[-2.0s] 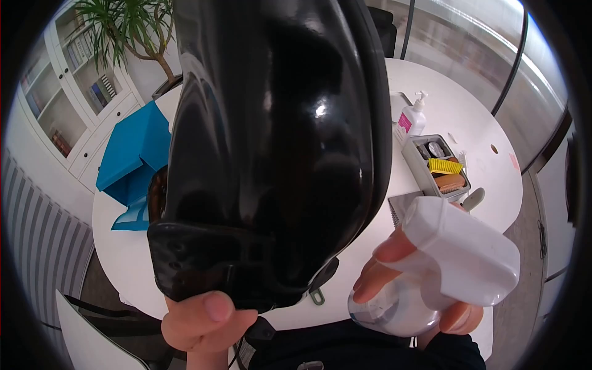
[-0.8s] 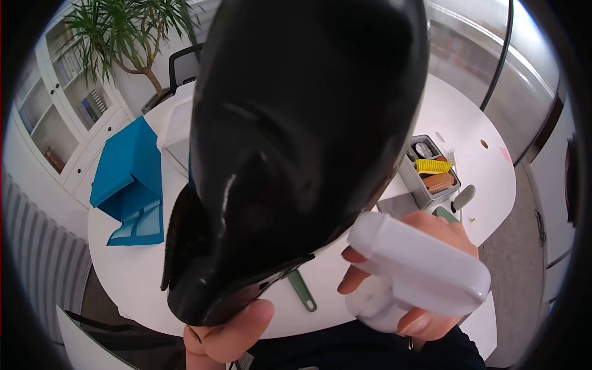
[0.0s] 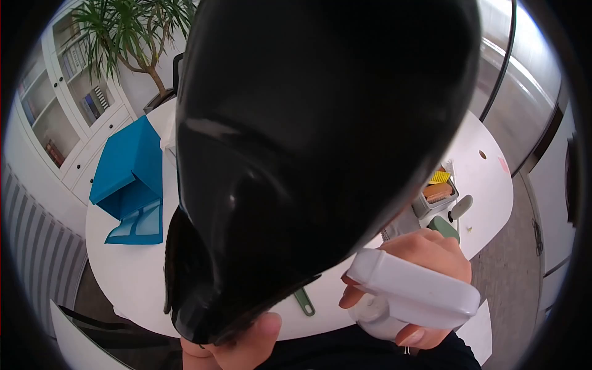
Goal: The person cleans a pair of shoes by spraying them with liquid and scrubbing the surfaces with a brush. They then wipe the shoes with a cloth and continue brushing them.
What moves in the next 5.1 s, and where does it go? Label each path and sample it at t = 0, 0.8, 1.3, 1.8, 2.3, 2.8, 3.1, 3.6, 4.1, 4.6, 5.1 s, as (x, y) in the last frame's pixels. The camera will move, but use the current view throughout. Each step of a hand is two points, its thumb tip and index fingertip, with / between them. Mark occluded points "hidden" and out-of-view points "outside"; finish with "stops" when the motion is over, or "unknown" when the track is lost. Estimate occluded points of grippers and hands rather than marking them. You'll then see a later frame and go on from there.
black leather shoe: (301, 157) (303, 154) (288, 153) (292, 153) (295, 153) (297, 155) (326, 162) (347, 169) (303, 152) (276, 151) (259, 155)
clear spray bottle with white trigger: (400, 298) (430, 290) (417, 296) (404, 303) (398, 303) (404, 300) (395, 311) (419, 289) (412, 281) (386, 295) (355, 320)
left hand: (259, 321)/(233, 257) (243, 339)/(225, 263) (205, 295)/(224, 256) (245, 315)/(220, 239) (255, 315)/(224, 239) (254, 303)/(228, 232) (252, 265)/(227, 189) (277, 263)/(251, 187) (255, 280)/(232, 198) (261, 313)/(234, 229) (246, 312)/(217, 228)
right hand: (385, 354)/(366, 269) (439, 334)/(390, 235) (412, 355)/(370, 267) (403, 361)/(370, 267) (387, 359)/(366, 272) (391, 360)/(363, 274) (386, 368)/(361, 283) (420, 343)/(382, 254) (395, 348)/(375, 226) (354, 348)/(347, 260) (330, 357)/(316, 290)

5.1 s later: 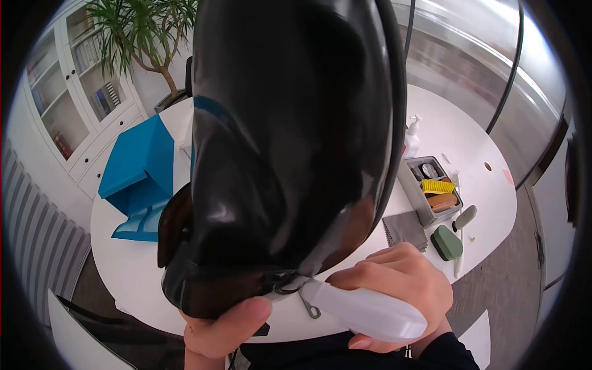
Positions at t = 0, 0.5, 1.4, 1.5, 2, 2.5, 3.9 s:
black leather shoe: (287, 157) (225, 188) (215, 198) (218, 198) (236, 199) (223, 201) (246, 190)
clear spray bottle with white trigger: (368, 314) (357, 309) (341, 253) (340, 252) (362, 251) (364, 248) (369, 286)
left hand: (268, 305)/(241, 224) (169, 282)/(177, 205) (113, 218)/(192, 160) (112, 222)/(190, 159) (117, 285)/(152, 205) (119, 315)/(158, 207) (112, 296)/(180, 189)
right hand: (343, 351)/(332, 287) (328, 348)/(320, 286) (314, 307)/(301, 216) (313, 303)/(296, 213) (324, 310)/(306, 220) (381, 257)/(345, 176) (383, 341)/(360, 259)

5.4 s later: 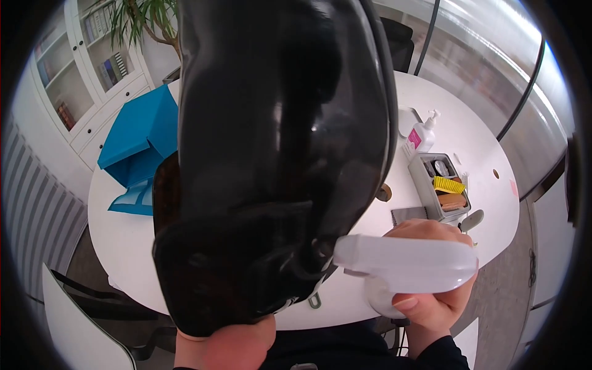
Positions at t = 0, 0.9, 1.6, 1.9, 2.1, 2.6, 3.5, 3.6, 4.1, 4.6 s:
clear spray bottle with white trigger: (400, 276) (410, 277) (408, 280) (406, 283) (405, 284) (406, 287) (396, 290) (394, 290) (400, 309) (396, 309)
left hand: (117, 297)/(187, 163) (104, 294)/(174, 165) (92, 288)/(171, 164) (93, 290)/(170, 164) (93, 286)/(173, 168) unknown
right hand: (391, 335)/(390, 246) (407, 329)/(417, 235) (398, 341)/(402, 254) (398, 345)/(399, 257) (395, 349)/(403, 256) (399, 342)/(397, 259) (376, 338)/(376, 267) (375, 338)/(373, 269) (384, 357)/(380, 281) (380, 351)/(374, 283)

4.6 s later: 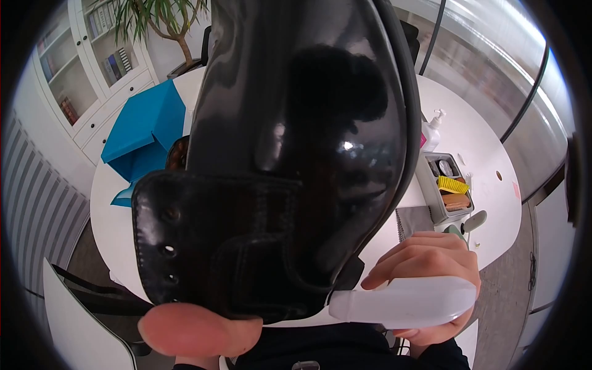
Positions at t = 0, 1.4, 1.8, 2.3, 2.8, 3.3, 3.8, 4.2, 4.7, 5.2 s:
black leather shoe: hidden hidden hidden hidden hidden hidden (297, 176) (262, 168) (240, 156) (236, 155)
clear spray bottle with white trigger: (404, 305) (403, 279) (399, 287) (398, 289) (396, 287) (421, 269) (433, 262) (449, 175) (399, 159) (402, 171)
right hand: (387, 347)/(383, 279) (382, 335)/(383, 260) (382, 337)/(382, 266) (374, 337)/(377, 270) (387, 338)/(382, 271) (407, 345)/(419, 245) (461, 282)/(466, 193) (470, 148)/(465, 127) (405, 143)/(411, 143) (409, 160)/(413, 150)

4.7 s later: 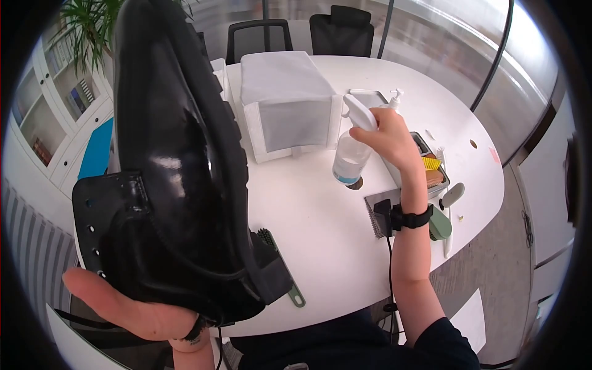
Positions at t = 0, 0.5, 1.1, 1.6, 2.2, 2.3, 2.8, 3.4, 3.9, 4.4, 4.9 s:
black leather shoe: (176, 180) (171, 181) (171, 183) (171, 185) (169, 184) (168, 183) (145, 193) (122, 203) (106, 211) (139, 184) (115, 175)
clear spray bottle with white trigger: (353, 148) (361, 159) (364, 158) (362, 157) (321, 176) (318, 179) (346, 143) (354, 138) (338, 143) stops
green long-handled brush: (284, 270) (284, 270) (284, 270) (284, 270) (284, 270) (284, 270) (284, 270) (284, 270) (284, 270) (311, 235) (344, 189)
left hand: (66, 274)/(111, 177) (65, 278)/(113, 180) (63, 273)/(109, 185) (63, 283)/(118, 183) (68, 280)/(112, 179) (68, 283)/(109, 176) (61, 277)/(93, 174) unknown
right hand: (357, 131)/(366, 129) (367, 147)/(371, 136) (376, 148)/(376, 133) (373, 147)/(373, 121) (343, 184)/(339, 150) (342, 191)/(330, 158) (347, 171)/(342, 136) (348, 164)/(350, 135) (297, 227)/(316, 219) (292, 275)/(298, 261) (337, 196)/(334, 177)

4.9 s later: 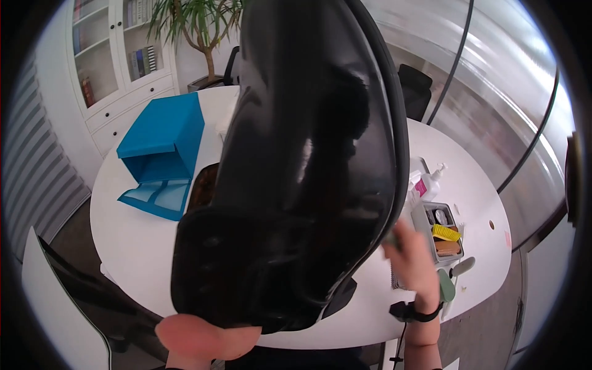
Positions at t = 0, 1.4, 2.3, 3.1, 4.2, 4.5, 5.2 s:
black leather shoe: (301, 180) (327, 193) (334, 198) (332, 190) hidden hidden hidden
green long-handled brush: (391, 239) (414, 246) (395, 279) (404, 270) (394, 295) (421, 256) (393, 270)
left hand: (136, 347)/(220, 194) (125, 283)/(235, 193) (221, 286)/(258, 240) (269, 296)/(269, 254) unknown
right hand: (382, 243)/(383, 228) (397, 282)/(409, 273) (392, 297)/(403, 291) (402, 297)/(406, 289) (392, 310)/(395, 301) (407, 290)/(423, 276) (405, 297)/(407, 277)

